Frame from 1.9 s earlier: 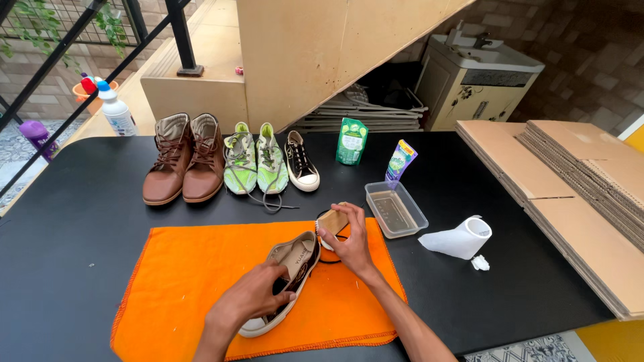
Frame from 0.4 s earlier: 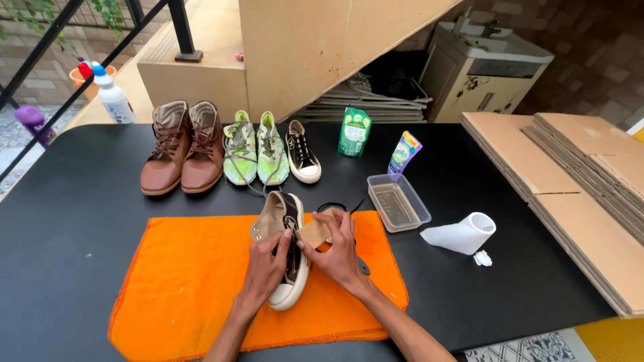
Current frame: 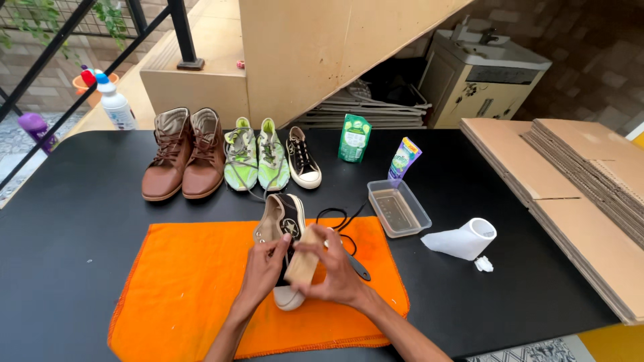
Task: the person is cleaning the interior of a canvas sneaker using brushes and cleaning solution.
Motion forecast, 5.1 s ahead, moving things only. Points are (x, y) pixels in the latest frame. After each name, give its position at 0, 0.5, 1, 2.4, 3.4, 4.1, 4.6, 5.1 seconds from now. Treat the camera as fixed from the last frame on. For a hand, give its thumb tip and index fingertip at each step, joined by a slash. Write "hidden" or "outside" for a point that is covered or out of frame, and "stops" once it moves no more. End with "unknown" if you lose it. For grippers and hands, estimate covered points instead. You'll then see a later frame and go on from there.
black canvas sneaker with white sole: (286, 248) (284, 257) (287, 258) (280, 270) (282, 283) (284, 278) (279, 282) (287, 276)
wooden scrub brush: (305, 256) (302, 251) (305, 253) (321, 235) (315, 242) (317, 237) (305, 253) (314, 234)
left hand: (289, 232)/(272, 258) (285, 235)/(267, 260) (288, 234)/(268, 259) (285, 240)/(290, 255) (298, 245)/(293, 275) (292, 246)/(283, 272) (294, 244)/(285, 272) (296, 244)/(294, 268)
right hand: (293, 280)/(298, 242) (288, 285)/(294, 243) (291, 285)/(298, 244) (310, 253)/(319, 221) (299, 277)/(304, 234) (301, 269)/(308, 227) (295, 283)/(298, 237) (300, 264)/(305, 228)

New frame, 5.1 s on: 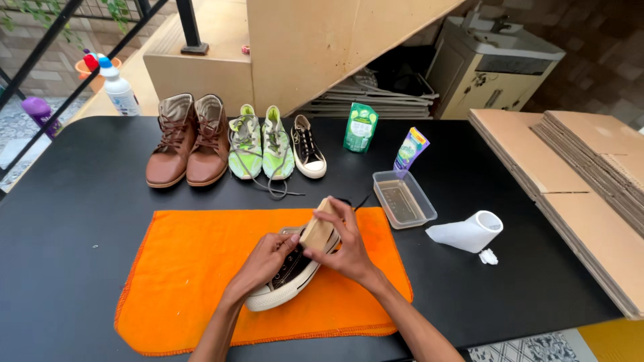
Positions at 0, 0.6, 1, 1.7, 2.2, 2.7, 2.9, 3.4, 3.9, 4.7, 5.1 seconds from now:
black canvas sneaker with white sole: (291, 267) (288, 271) (290, 243) (300, 257) (300, 253) (298, 257) stops
wooden scrub brush: (319, 226) (313, 236) (349, 210) (335, 217) (342, 214) (336, 220) (345, 209) (341, 211) (337, 218) (339, 216) (333, 223)
left hand: (301, 236)/(298, 260) (300, 235)/(283, 257) (285, 219)/(300, 231) (302, 231)/(309, 243) (299, 231)/(303, 244) (296, 229)/(300, 243) stops
right hand: (304, 255)/(310, 220) (302, 264)/(307, 225) (337, 218)/(352, 193) (314, 239)/(332, 205) (319, 234)/(339, 203) (316, 240)/(334, 205) (323, 230)/(341, 198) (322, 230)/(339, 199) (321, 239)/(337, 206) (321, 239)/(339, 206) (314, 247)/(333, 213)

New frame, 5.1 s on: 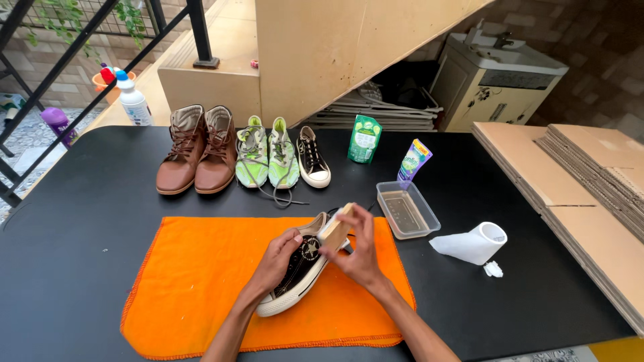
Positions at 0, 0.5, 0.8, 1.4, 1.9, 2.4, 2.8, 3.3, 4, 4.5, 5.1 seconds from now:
black canvas sneaker with white sole: (299, 264) (298, 251) (300, 252) (284, 260) (291, 270) (290, 271) (299, 273) (300, 269) (308, 257) (304, 259) (303, 260)
wooden scrub brush: (336, 228) (315, 250) (328, 234) (337, 227) (338, 228) (338, 228) (338, 229) (335, 232) (333, 239) stops
left hand: (303, 236)/(301, 251) (296, 228)/(305, 235) (298, 230)/(299, 243) (285, 229)/(280, 250) (302, 259)/(296, 264) (273, 281)/(277, 284) (295, 277)/(283, 280) (300, 265)/(297, 264) (302, 240)/(302, 228) (301, 236)/(306, 230) (302, 236)/(313, 237)
right hand: (317, 251)/(336, 219) (299, 276)/(314, 239) (306, 262)/(323, 225) (324, 243)/(337, 216) (324, 244)/(337, 217) (325, 245)/(337, 217) (325, 247)/(337, 218) (323, 251)/(334, 221) (314, 266)/(331, 224) (314, 268)/(329, 226) (309, 269)/(325, 228)

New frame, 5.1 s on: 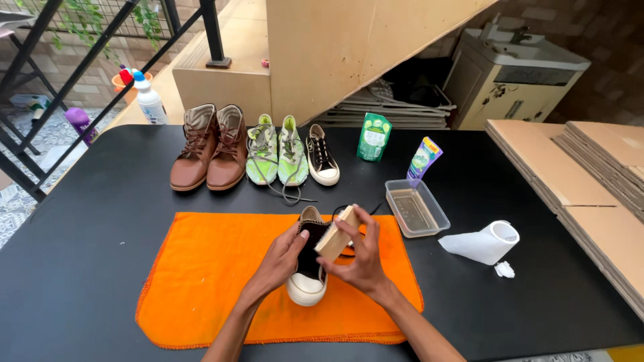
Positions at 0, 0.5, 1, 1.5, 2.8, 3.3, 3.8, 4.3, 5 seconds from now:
black canvas sneaker with white sole: (309, 256) (306, 253) (309, 260) (311, 258) (308, 267) (304, 267) (303, 267) (299, 267) (298, 260)
wooden scrub brush: (337, 234) (326, 259) (328, 244) (341, 234) (331, 237) (313, 259) (323, 237) (310, 260) (314, 253)
left hand: (309, 232)/(320, 234) (308, 230)/(317, 242) (310, 234)/(313, 251) (308, 230)/(321, 241) (311, 238)/(297, 255) (309, 243)/(302, 259) (309, 241)/(299, 259) (307, 245)/(293, 259) (297, 227)/(309, 236)
right hand: (315, 265)/(331, 225) (309, 287)/(324, 244) (309, 273)/(326, 233) (320, 260)/(341, 221) (310, 265)/(326, 225) (299, 285)/(309, 240) (304, 271)/(317, 232) (299, 286)/(307, 242) (299, 274)/(314, 233)

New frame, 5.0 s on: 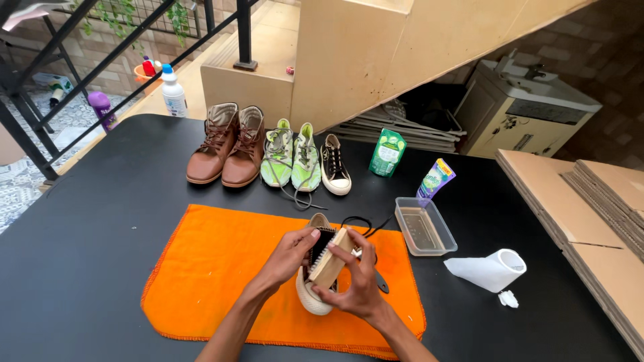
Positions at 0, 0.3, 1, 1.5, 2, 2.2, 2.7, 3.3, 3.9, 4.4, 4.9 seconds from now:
black canvas sneaker with white sole: (316, 263) (318, 263) (315, 268) (307, 276) (321, 262) (314, 261) (321, 268) (316, 268) stops
wooden scrub brush: (332, 258) (342, 253) (362, 235) (359, 237) (353, 244) (332, 263) (340, 250) (333, 262) (332, 260) (335, 254) (343, 248)
left hand: (318, 231)/(328, 242) (319, 229)/(318, 247) (316, 239)/(316, 257) (299, 299)/(303, 274) (322, 258)/(305, 265) (324, 247)/(305, 259) (326, 243)/(302, 257) (319, 237)/(300, 251) stops
right hand: (315, 278)/(335, 239) (329, 273)/(344, 235) (345, 249)/(367, 220) (347, 251)/(363, 221) (345, 269)/(356, 229) (321, 294)/(328, 246) (322, 275)/(332, 239) (321, 284)/(327, 245) (321, 281)/(330, 243) (317, 280)/(326, 244) (323, 271)/(336, 237)

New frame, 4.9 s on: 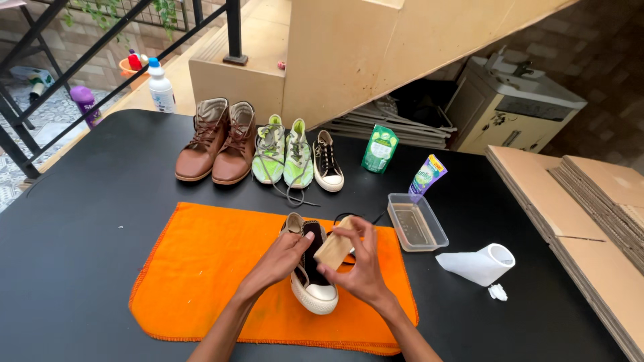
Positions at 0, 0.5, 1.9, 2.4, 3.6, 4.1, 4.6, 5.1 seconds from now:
wooden scrub brush: (337, 244) (324, 259) (327, 256) (332, 248) (343, 240) (331, 250) (332, 250) (342, 240)
right hand: (317, 267)/(330, 233) (307, 276)/(319, 243) (311, 267)/(328, 237) (314, 270)/(328, 236) (323, 262)/(342, 229) (316, 274)/(330, 235) (313, 274)/(329, 237) (322, 264)/(341, 229)

